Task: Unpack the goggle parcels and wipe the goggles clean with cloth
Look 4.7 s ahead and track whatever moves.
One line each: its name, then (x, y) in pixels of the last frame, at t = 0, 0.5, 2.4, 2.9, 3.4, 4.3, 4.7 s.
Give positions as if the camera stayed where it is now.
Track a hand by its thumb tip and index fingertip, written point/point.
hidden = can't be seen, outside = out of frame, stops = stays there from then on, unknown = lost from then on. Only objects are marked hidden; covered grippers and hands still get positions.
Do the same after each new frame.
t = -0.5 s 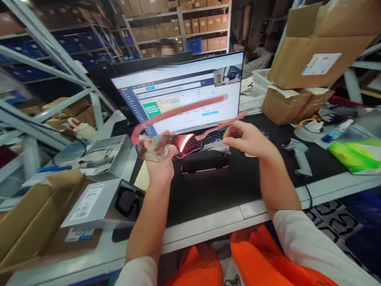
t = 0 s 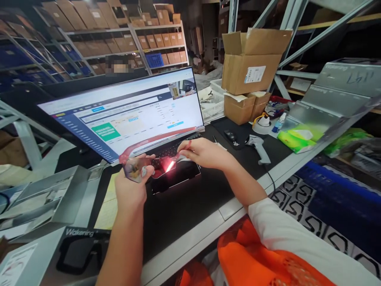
pink-framed goggles: (152, 164) (154, 158) hidden hidden (105, 160) (152, 190) (93, 174)
white translucent sleeve bag: hidden hidden hidden outside (271, 139) (176, 176) (149, 176)
right hand: (180, 152)/(179, 156) (197, 126)/(191, 110) unknown

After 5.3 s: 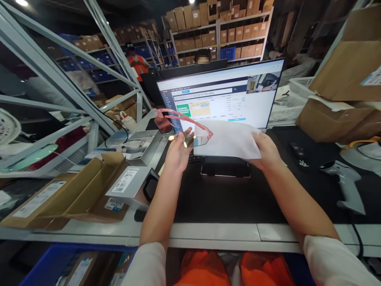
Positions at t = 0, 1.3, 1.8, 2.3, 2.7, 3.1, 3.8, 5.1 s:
pink-framed goggles: (185, 130) (195, 136) (203, 135) (206, 138) (220, 155) (159, 139) (212, 150) (226, 151)
white translucent sleeve bag: (229, 140) hidden hidden (294, 168) (250, 163) (348, 76) (272, 166) (201, 136)
left hand: (180, 131)/(187, 130) (196, 139)/(198, 131) (202, 138)/(201, 131) (206, 141)/(205, 132) (215, 161)/(219, 147) (170, 143)/(172, 133) (205, 153)/(207, 145) (216, 158)/(202, 150)

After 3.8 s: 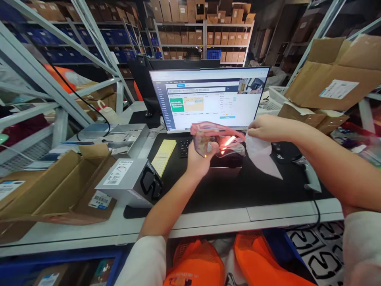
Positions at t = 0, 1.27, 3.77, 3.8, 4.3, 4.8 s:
pink-framed goggles: (215, 139) (226, 141) (230, 150) (230, 151) hidden hidden
white translucent sleeve bag: (261, 155) (204, 126) (216, 170) (214, 172) (213, 177) (255, 151)
left hand: (211, 141)/(209, 135) (219, 146)/(206, 139) (215, 169)/(209, 172) (214, 169)/(208, 172) (215, 154)/(211, 155) (225, 141)/(226, 144)
right hand: (250, 130)/(256, 136) (210, 138)/(217, 148) (222, 152)/(225, 163) (222, 152)/(225, 163) (231, 166)/(211, 147) (259, 130)/(251, 130)

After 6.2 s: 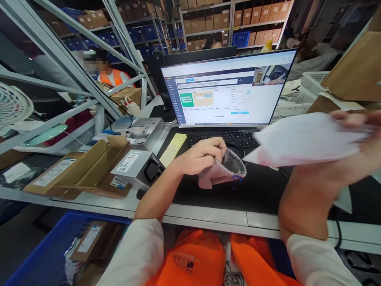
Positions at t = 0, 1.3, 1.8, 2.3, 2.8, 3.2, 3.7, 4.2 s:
white translucent sleeve bag: (307, 140) (212, 151) (228, 137) (223, 145) (222, 147) (222, 149) hidden hidden
gray drawstring pouch: (221, 169) (179, 152) (209, 130) (189, 143) (197, 143) (208, 137) (224, 139) (218, 143)
left hand: (214, 160)/(214, 169) (193, 141)/(208, 131) (200, 135)/(197, 142) (213, 158)/(208, 167) (222, 166)/(216, 173) (203, 146)/(199, 155) (226, 153)/(219, 141) (218, 147)/(223, 134)
right hand: outside/(364, 112) (220, 148)/(209, 156) (234, 132)/(223, 129) (219, 138)/(212, 147) (221, 142)/(219, 153) (225, 141)/(228, 156) (231, 137)/(236, 156) (226, 150)/(229, 155)

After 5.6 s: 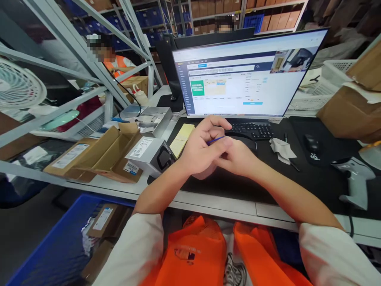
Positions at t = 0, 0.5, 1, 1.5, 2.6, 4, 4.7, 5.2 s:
gray drawstring pouch: (210, 163) (241, 171) (260, 177) (228, 182) (227, 187) (234, 177) (221, 180) hidden
black goggle case: hidden (238, 141) (223, 184) (231, 199) (234, 184) (245, 181) (221, 186) (235, 179)
left hand: (231, 137)/(227, 129) (231, 146)/(221, 146) (222, 198)/(219, 190) (220, 197)/(213, 172) (217, 190)/(223, 179) (239, 168)/(242, 172) (214, 197)/(205, 187) (229, 189)/(237, 160)

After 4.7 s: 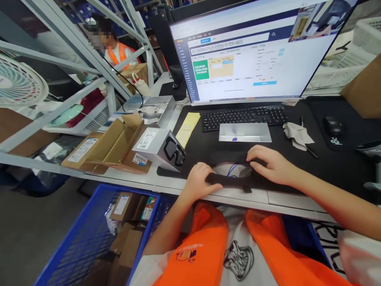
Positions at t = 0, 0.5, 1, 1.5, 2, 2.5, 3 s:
black goggle case: (231, 176) (246, 167) (228, 167) (240, 162) (229, 164) (230, 167) (243, 162)
left hand: (223, 186)/(213, 177) (239, 178)/(247, 148) (228, 180)/(223, 149) (227, 169)/(225, 168) (213, 161)/(205, 167) (229, 159)/(227, 158) (228, 167)/(231, 151)
right hand: (250, 164)/(246, 165) (255, 179)/(249, 151) (235, 179)/(226, 151) (248, 172)/(241, 146) (236, 178)/(225, 151) (220, 159)/(218, 162) (257, 157)/(265, 164)

